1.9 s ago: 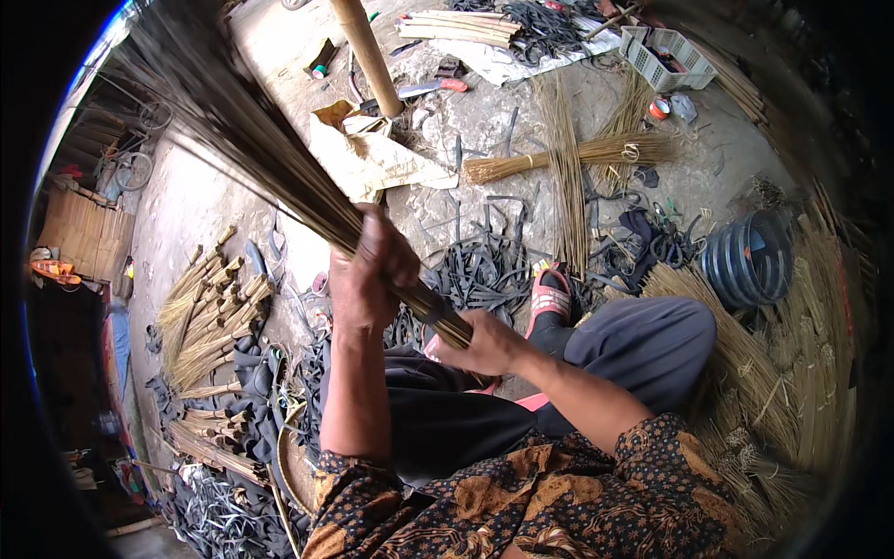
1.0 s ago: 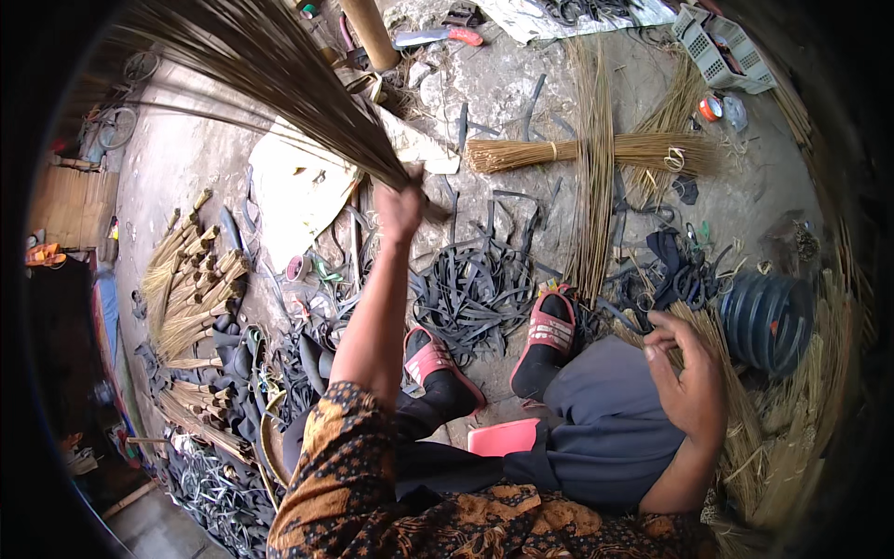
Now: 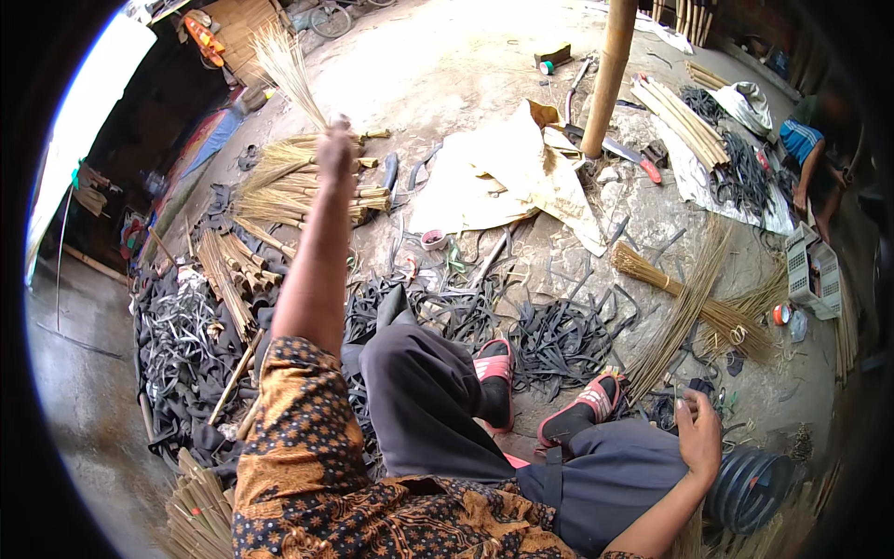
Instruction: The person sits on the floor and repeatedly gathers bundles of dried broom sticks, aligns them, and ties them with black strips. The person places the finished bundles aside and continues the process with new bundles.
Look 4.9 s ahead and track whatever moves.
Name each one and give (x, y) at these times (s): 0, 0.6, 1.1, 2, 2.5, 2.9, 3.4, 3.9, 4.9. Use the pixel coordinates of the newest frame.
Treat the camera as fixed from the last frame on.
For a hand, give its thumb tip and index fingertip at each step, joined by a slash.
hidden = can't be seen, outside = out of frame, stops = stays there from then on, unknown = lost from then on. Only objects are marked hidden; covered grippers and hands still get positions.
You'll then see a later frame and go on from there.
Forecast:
left hand: (339, 116)/(349, 125) (530, 225)/(531, 224) (574, 218)/(565, 219) (585, 235)/(576, 236) (585, 232)/(578, 236) (581, 236)/(574, 242) (583, 238)/(575, 240) (585, 239)/(577, 240) (573, 238)/(566, 237)
right hand: (681, 405)/(687, 395) (709, 470)/(711, 464) outside outside outside outside outside outside outside

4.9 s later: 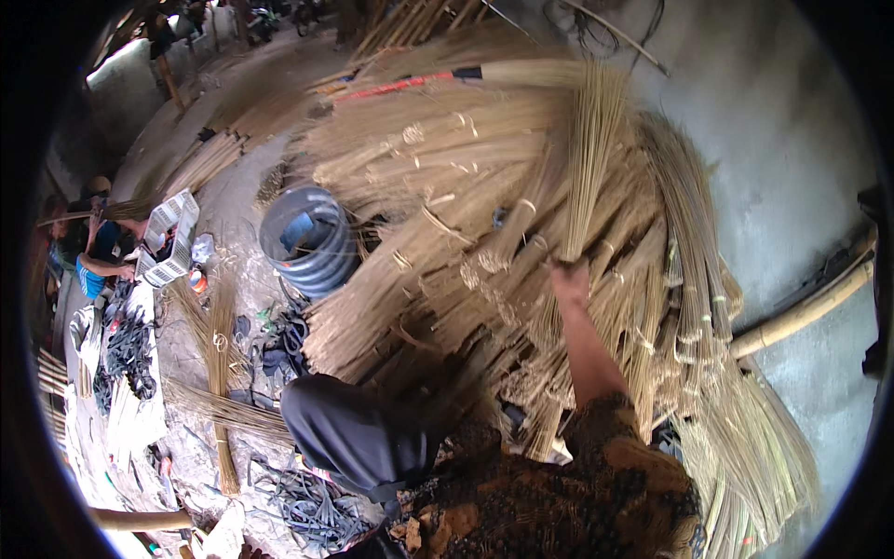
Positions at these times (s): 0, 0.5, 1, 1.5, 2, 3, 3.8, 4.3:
tied bundle of dried sticks: (584, 196) (585, 238) stops
long bundle of dried sticks: hidden (688, 271) (688, 256) (608, 252) (614, 262) (616, 257) (467, 245) (212, 444)
left hand: (242, 542)/(248, 542) (232, 524)/(238, 525) (242, 528)/(249, 530) (242, 539)/(249, 540) (241, 537)/(247, 539) (248, 547)/(253, 545) (218, 524)/(217, 511) (174, 422)/(175, 390)
right hand: (551, 256)/(573, 252) (638, 263)/(663, 269) (684, 313)/(702, 325) (590, 300)/(598, 311) (669, 335)/(688, 335) (592, 283)/(614, 291) (415, 290)/(413, 293) (305, 495)/(282, 471)

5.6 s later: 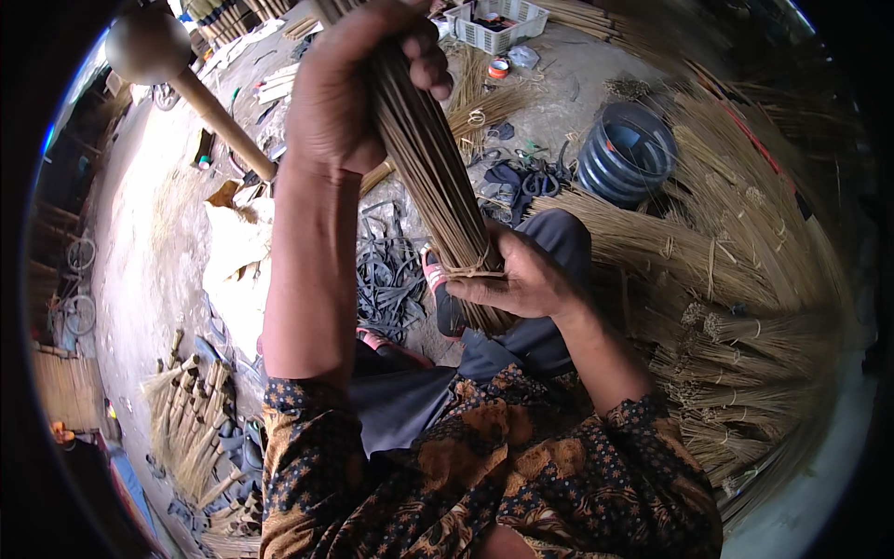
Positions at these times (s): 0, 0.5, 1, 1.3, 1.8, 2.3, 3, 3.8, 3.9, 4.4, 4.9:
long bundle of dried sticks: (408, 126) (405, 114) (510, 81) (518, 90) (466, 143) (224, 174) (320, 205) (126, 302) (231, 207) (399, 227) (407, 234)
left hand: (385, 1)/outside (412, 40)/(435, 34) (458, 141)/(422, 52) (462, 231)/(450, 203) (271, 281)/(266, 268) (195, 375)/(186, 373) (209, 424)/(198, 420) (209, 308)/(216, 318) (303, 279)/(298, 279) (437, 276)/(440, 278) (429, 280)/(435, 282)
right hand: (449, 292)/(449, 246) (426, 237)/(431, 207) (438, 135)/(443, 116) (451, 116)/(459, 83) (665, 78)/(658, 81) (599, 78)/(595, 76) (553, 36)/(551, 41) (331, 245)/(329, 239) (363, 236)/(362, 238) (419, 264)/(427, 281) (423, 272)/(426, 278)

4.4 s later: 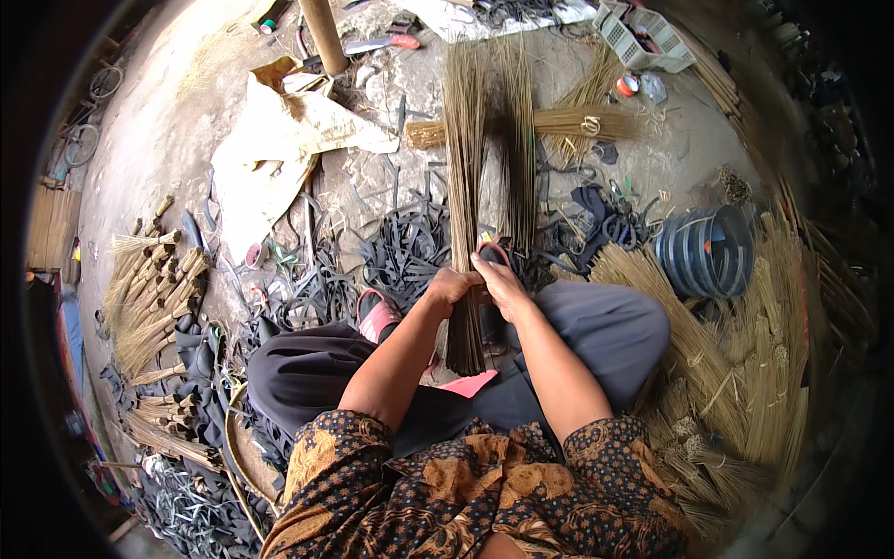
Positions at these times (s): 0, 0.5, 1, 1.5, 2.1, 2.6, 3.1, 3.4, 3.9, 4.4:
long bundle of dried sticks: (465, 203) (471, 215) (471, 216) (449, 219) (420, 181) (460, 152) (500, 166) (440, 204) (435, 194) (500, 167)
thin bunch of loose sticks: hidden hidden hidden (495, 212) (579, 121) (544, 199) stops
left hand: (484, 277)/(483, 277) (475, 279)/(478, 280) (474, 280)/(478, 280) (465, 273)/(461, 286) (444, 258)/(436, 270) (479, 260)/(465, 273) (490, 283)/(481, 267) (462, 300)/(453, 272) (452, 297)/(447, 284) (481, 312)/(475, 306)
right hand: (472, 257)/(468, 274) (473, 266)/(470, 271) (474, 266)/(471, 272) (484, 247)/(490, 255) (612, 209)/(619, 207) (585, 184)/(592, 155) (422, 232)/(409, 215) (410, 300)/(409, 272) (403, 284)/(405, 280) (429, 241)/(415, 225)

